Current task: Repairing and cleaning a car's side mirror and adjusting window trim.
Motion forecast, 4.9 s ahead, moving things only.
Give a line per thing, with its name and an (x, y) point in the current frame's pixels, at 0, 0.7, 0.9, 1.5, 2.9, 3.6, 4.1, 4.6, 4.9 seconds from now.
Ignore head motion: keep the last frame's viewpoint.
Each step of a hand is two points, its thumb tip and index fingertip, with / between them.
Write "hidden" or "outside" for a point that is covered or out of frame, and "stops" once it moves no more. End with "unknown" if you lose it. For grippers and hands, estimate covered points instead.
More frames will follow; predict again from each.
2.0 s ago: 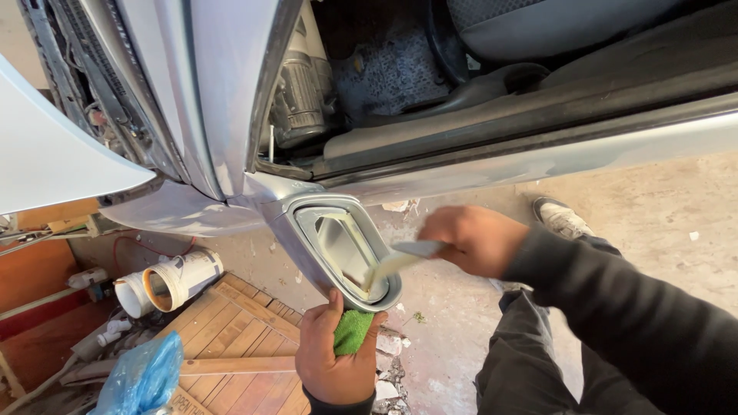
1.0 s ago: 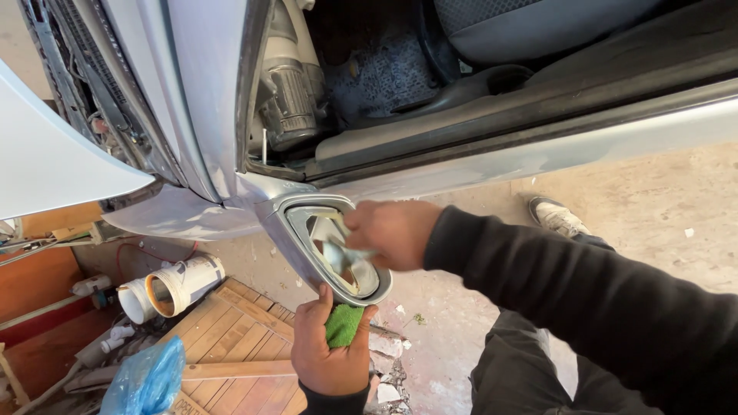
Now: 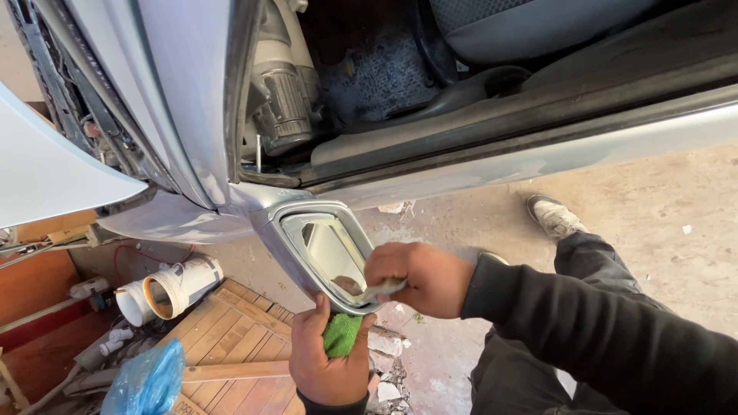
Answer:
strip of masking tape: (383, 289) (362, 235) (359, 236) (334, 251) (330, 249) (318, 287) (322, 288) (328, 267) (329, 296)
right hand: (386, 299)/(375, 288) (348, 252)/(343, 243) (355, 250)/(338, 239) (324, 271)/(322, 260) (328, 272)/(326, 259) (334, 269)/(323, 257) (338, 272)/(316, 254) (337, 262)/(319, 242) (343, 272)/(322, 259)

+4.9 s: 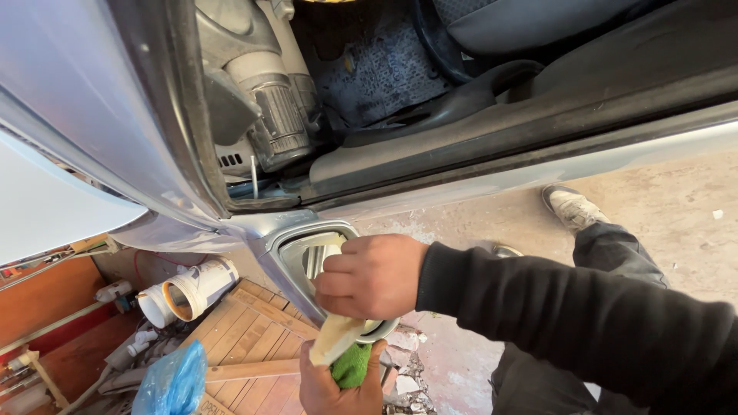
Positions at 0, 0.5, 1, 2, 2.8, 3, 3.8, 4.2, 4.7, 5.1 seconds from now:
strip of masking tape: (336, 338) (339, 319) (331, 334) (334, 337) (335, 338) (327, 333) (366, 224) (331, 326) (335, 327) (336, 331)
right hand: (349, 310)/(326, 297) (351, 300)/(322, 283) (345, 306)/(321, 295) (345, 307)/(324, 297) (347, 308)/(324, 299) (343, 308)/(321, 294) (365, 266)/(351, 266) (345, 301)/(320, 291) (344, 301)/(321, 293) (344, 307)/(326, 297)

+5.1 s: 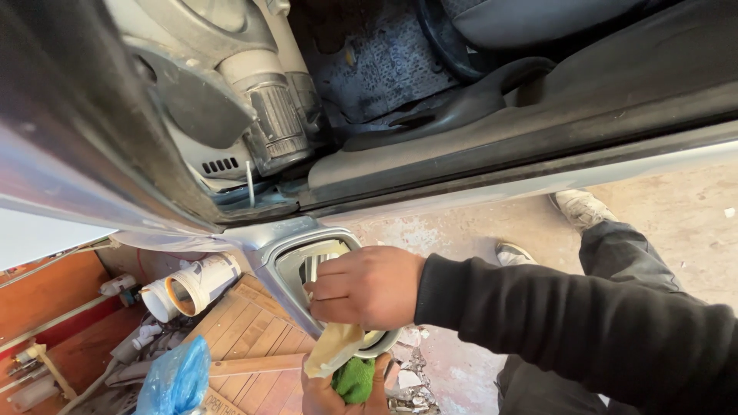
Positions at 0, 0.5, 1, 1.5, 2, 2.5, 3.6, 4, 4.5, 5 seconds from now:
green cloth: (354, 379) (355, 379) (357, 376) (360, 379) (361, 382) (359, 384) (366, 385) (397, 407) (359, 384) (442, 325)
strip of masking tape: (334, 348) (346, 291) (391, 248) (348, 255) (354, 257) (361, 246) (362, 244) (361, 244) (359, 260) (357, 236)
left hand: (387, 352)/(337, 341) (383, 350)/(328, 343) (385, 353)/(330, 340) (390, 357)/(334, 344) (385, 361)/(333, 347) (385, 364)/(335, 351) (394, 372)/(336, 353) (425, 400)/(349, 357) (379, 375)/(343, 374) (464, 327)/(361, 298)
right hand: (343, 322)/(323, 312) (346, 305)/(325, 283) (377, 260)/(378, 247) (351, 270)/(344, 252) (352, 270)/(344, 254) (361, 285)/(364, 275) (370, 281)/(362, 268) (365, 284)/(349, 284) (363, 291)/(357, 280) (375, 270)/(365, 261)

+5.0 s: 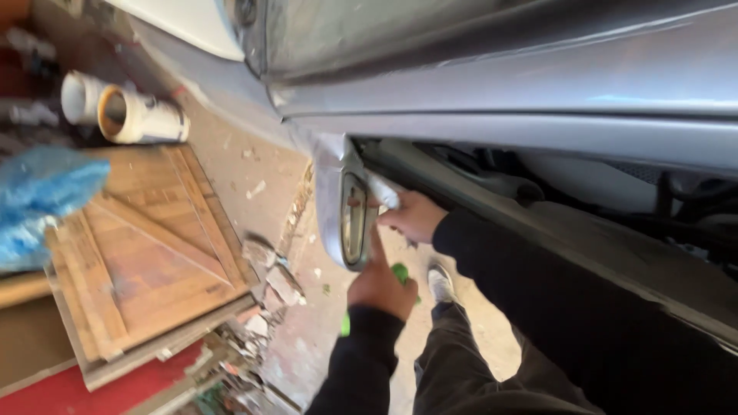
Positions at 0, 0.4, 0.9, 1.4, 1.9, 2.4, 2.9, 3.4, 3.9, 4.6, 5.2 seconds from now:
green cloth: (399, 274) (430, 291) (434, 285) (430, 287) (430, 288) (425, 297) (430, 281) (427, 280) (426, 277) (426, 278) (423, 290)
strip of masking tape: (385, 194) (367, 220) (358, 215) (353, 217) (357, 213) (350, 213) (365, 190) (366, 193) (385, 162) (413, 155) (390, 195)
left hand: (411, 283)/(363, 228) (427, 248)/(412, 219) (426, 240)/(411, 216) (428, 234)/(414, 218) (427, 242)/(420, 218) (425, 239)/(417, 218) (426, 247)/(417, 228) (431, 250)/(360, 210) (421, 257)/(359, 210) (422, 258)/(358, 212) (429, 251)/(368, 207)
right hand: (381, 220)/(374, 211) (356, 227)/(360, 217) (346, 220)/(354, 214) (345, 223)/(351, 217) (349, 223)/(354, 211) (344, 225)/(353, 215) (358, 212)/(361, 204) (357, 206)/(363, 203) (376, 175)/(384, 172) (387, 183)/(396, 184) (389, 203)/(404, 208)

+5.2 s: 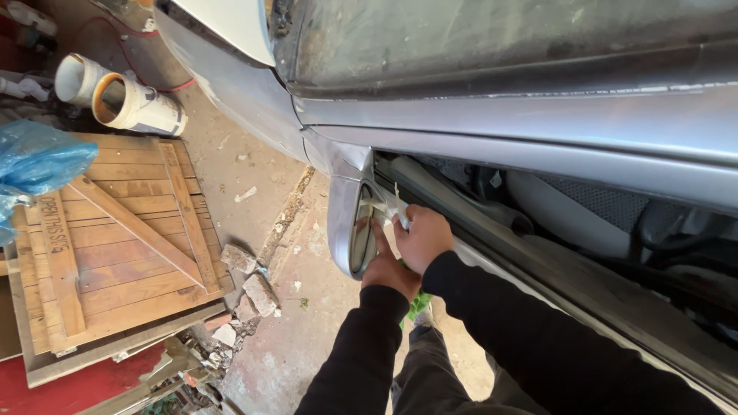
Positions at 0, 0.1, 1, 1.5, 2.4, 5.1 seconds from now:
green cloth: (417, 305) (415, 309) (439, 340) (398, 355) outside outside
strip of masking tape: (397, 211) (399, 217) (429, 255) (394, 296) (350, 362) hidden
left hand: (427, 269)/(374, 219) (422, 271)/(388, 215) (420, 303)/(416, 267) (411, 336)/(379, 312) (353, 397)/(354, 369) outside/(349, 408)
right hand: (395, 218)/(407, 224) (396, 225)/(410, 232) (411, 269)/(411, 277) (403, 297)/(400, 326) (347, 353)/(333, 338) (363, 248)/(366, 241)

